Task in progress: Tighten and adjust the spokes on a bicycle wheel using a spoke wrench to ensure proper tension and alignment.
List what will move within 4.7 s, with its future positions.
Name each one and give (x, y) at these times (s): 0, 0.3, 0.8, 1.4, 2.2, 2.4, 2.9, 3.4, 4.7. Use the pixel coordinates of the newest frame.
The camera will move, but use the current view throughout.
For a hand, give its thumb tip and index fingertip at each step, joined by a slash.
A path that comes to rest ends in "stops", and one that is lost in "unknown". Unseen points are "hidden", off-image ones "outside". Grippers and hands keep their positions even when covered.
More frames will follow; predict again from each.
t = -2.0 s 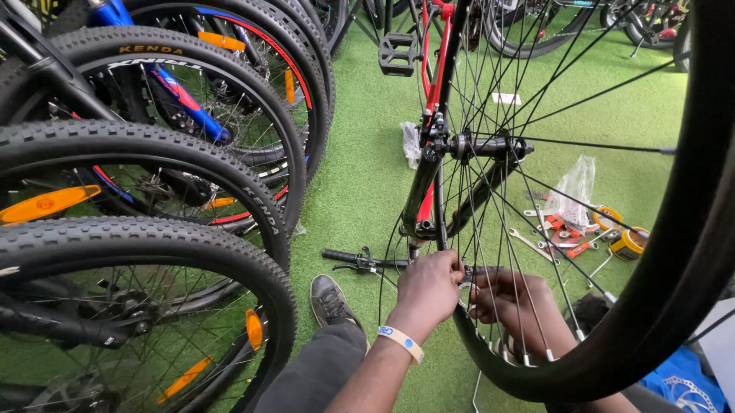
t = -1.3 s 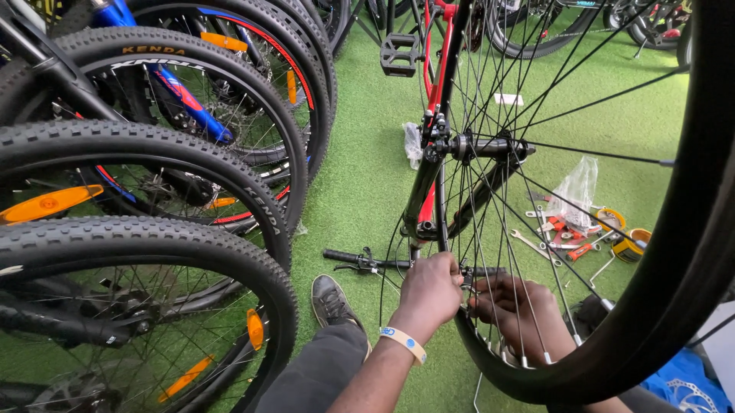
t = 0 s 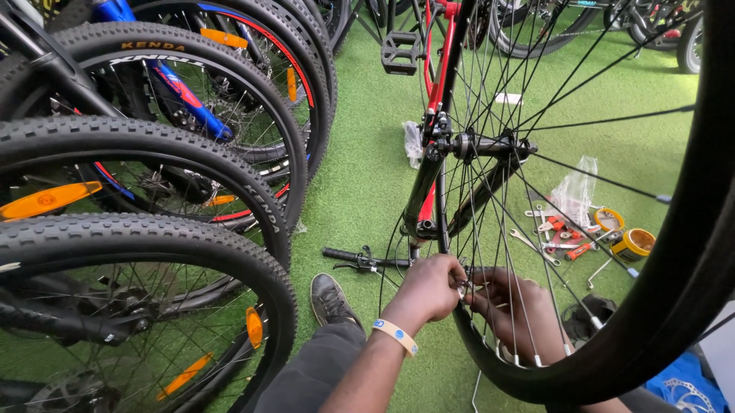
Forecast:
left hand: (455, 298)/(465, 282) (458, 303)/(462, 286) (452, 303)/(465, 286) (449, 305)/(464, 285) (465, 305)/(462, 303) (462, 305)/(462, 305) (454, 300)/(459, 279) (465, 291)/(456, 287) (450, 293)/(455, 282)
right hand: (466, 300)/(474, 283) (468, 294)/(470, 277) (470, 300)/(466, 294) (467, 304)/(473, 291) (465, 290)/(457, 282) (463, 291)/(454, 281) (460, 314)/(456, 282) (463, 296)/(467, 284) (469, 309)/(456, 278)

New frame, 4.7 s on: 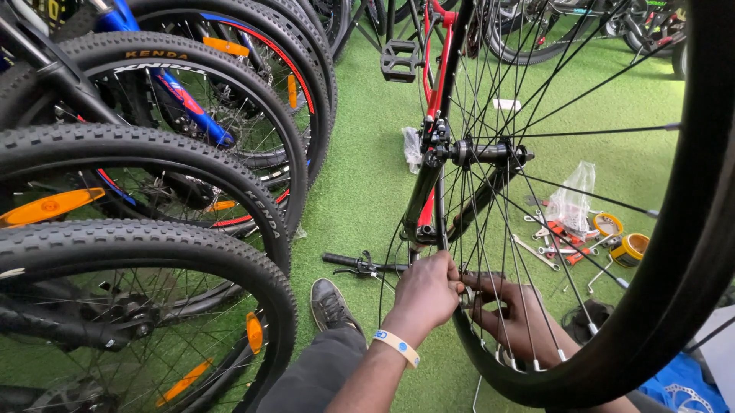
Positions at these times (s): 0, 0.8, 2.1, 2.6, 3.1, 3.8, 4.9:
black spoked bicycle wheel without tire: (495, 154) (492, 154) (493, 151) (471, 144) (484, 158) (480, 155) (489, 157)
small round silver spoke wrench: (466, 293) (460, 289) (466, 285) (540, 253) (546, 258) (545, 259) hidden
left hand: (452, 294)/(457, 283) (459, 297)/(460, 288) (469, 293)/(464, 281) (457, 298)/(444, 286) (499, 285)/(461, 276) (395, 269)/(383, 258) (428, 237)/(417, 223)
right hand: (472, 311)/(458, 280) (464, 299)/(457, 282) (481, 291)/(475, 282) (547, 255)/(539, 243) (552, 257)/(547, 245) (551, 259)/(549, 245) (541, 261)/(540, 262)

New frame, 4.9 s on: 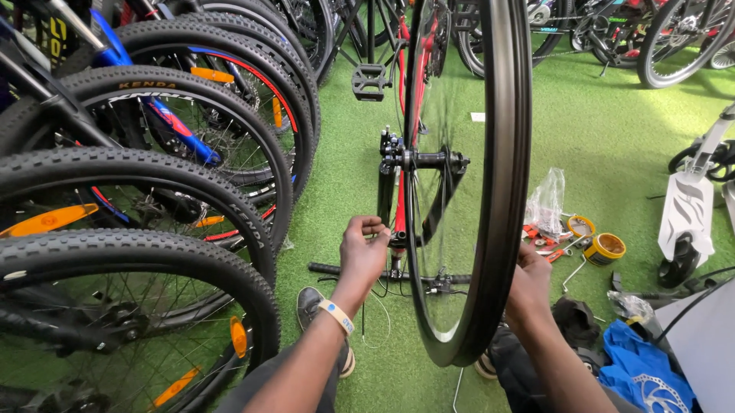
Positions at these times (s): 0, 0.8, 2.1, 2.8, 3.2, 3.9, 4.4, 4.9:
left hand: (388, 234)/(379, 222) (419, 251)/(419, 242) (390, 217)/(404, 239) (393, 238)/(409, 262) (399, 246)/(408, 269) (402, 240)/(408, 269) (397, 244)/(408, 270) (398, 253)/(403, 279)
right hand: (491, 252)/(489, 253) (489, 242)/(493, 250) (492, 253)/(488, 267) (489, 252)/(487, 265) (485, 246)/(483, 258) (477, 244)/(481, 253) (483, 252)/(479, 251) (487, 256)/(481, 255)

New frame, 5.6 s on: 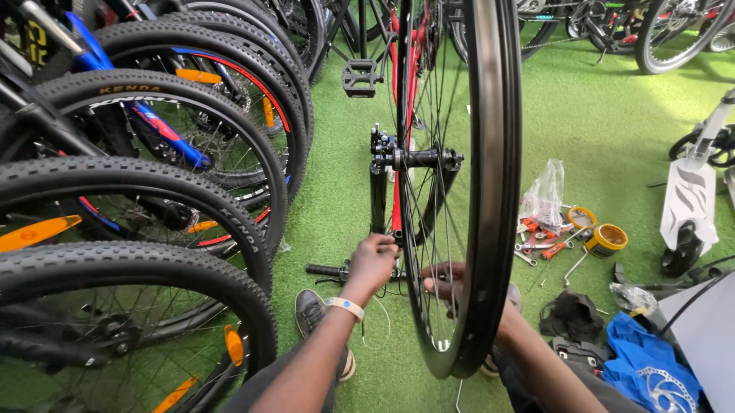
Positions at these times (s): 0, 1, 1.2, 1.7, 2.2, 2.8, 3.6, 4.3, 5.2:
left hand: (397, 255)/(398, 246) (419, 271)/(423, 255) (429, 282)/(420, 265) (427, 287)/(420, 274) (404, 253)/(413, 251) (411, 278)/(419, 254) (438, 297)/(418, 250) (406, 266)/(391, 245) (420, 273)/(421, 245)
right hand: (426, 283)/(429, 275) (425, 294)/(422, 292) (438, 296)/(432, 303) (461, 263)/(460, 265) (457, 266)/(452, 268) (454, 261)/(457, 271) (451, 259)/(456, 272) (455, 260)/(457, 267) (454, 263)/(461, 272)

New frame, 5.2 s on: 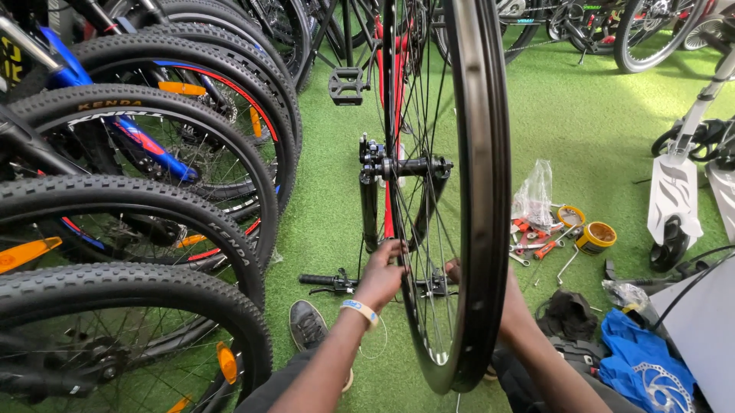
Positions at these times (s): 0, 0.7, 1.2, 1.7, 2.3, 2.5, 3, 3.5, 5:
black spoked bicycle wheel without tire: (420, 168) (421, 167) (423, 166) (422, 166) (454, 160) (459, 159) (455, 160) (444, 160) (442, 162)
small round silver spoke wrench: hidden hidden (421, 286) (423, 287) (491, 266) (485, 271) (476, 274) (440, 279) (417, 284)
left hand: (409, 274)/(409, 247) (407, 280)/(391, 273) (396, 282)/(388, 260) (394, 250)/(385, 219) (432, 273)/(418, 232) (436, 267)/(414, 212) (437, 273)/(431, 238) (433, 279)/(428, 257) (411, 291)/(423, 285)
right hand: (442, 263)/(450, 272) (436, 271)/(437, 266) (420, 289)/(426, 297) (418, 288)/(423, 291) (482, 248)/(484, 252) (476, 258)/(478, 256) (468, 267)/(468, 262) (441, 270)/(448, 265) (416, 292)/(417, 273)

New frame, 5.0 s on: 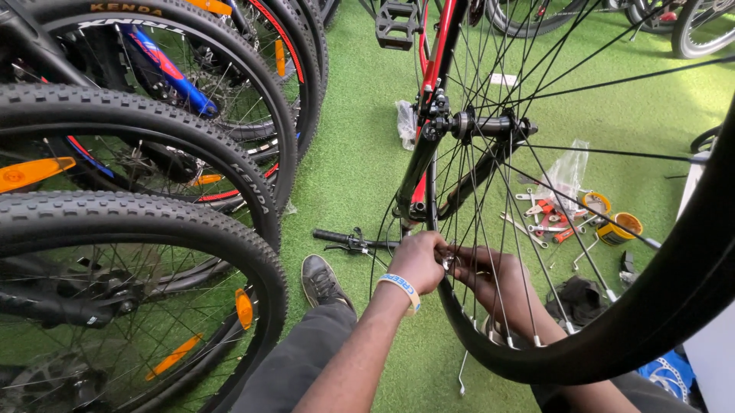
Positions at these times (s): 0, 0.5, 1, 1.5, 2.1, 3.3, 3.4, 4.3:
left hand: (437, 266)/(450, 261) (434, 264)/(448, 259) (439, 270)/(446, 266) (439, 276)/(444, 277) (446, 270)/(437, 262) (438, 268)/(430, 250) (440, 274)/(434, 257) (438, 266)/(442, 251)
right hand: (445, 269)/(447, 248) (450, 272)/(449, 253) (449, 273)/(451, 255) (446, 271)/(449, 257) (448, 271)/(456, 258) (443, 263)/(449, 249) (444, 263)/(453, 247) (461, 257)/(470, 246)

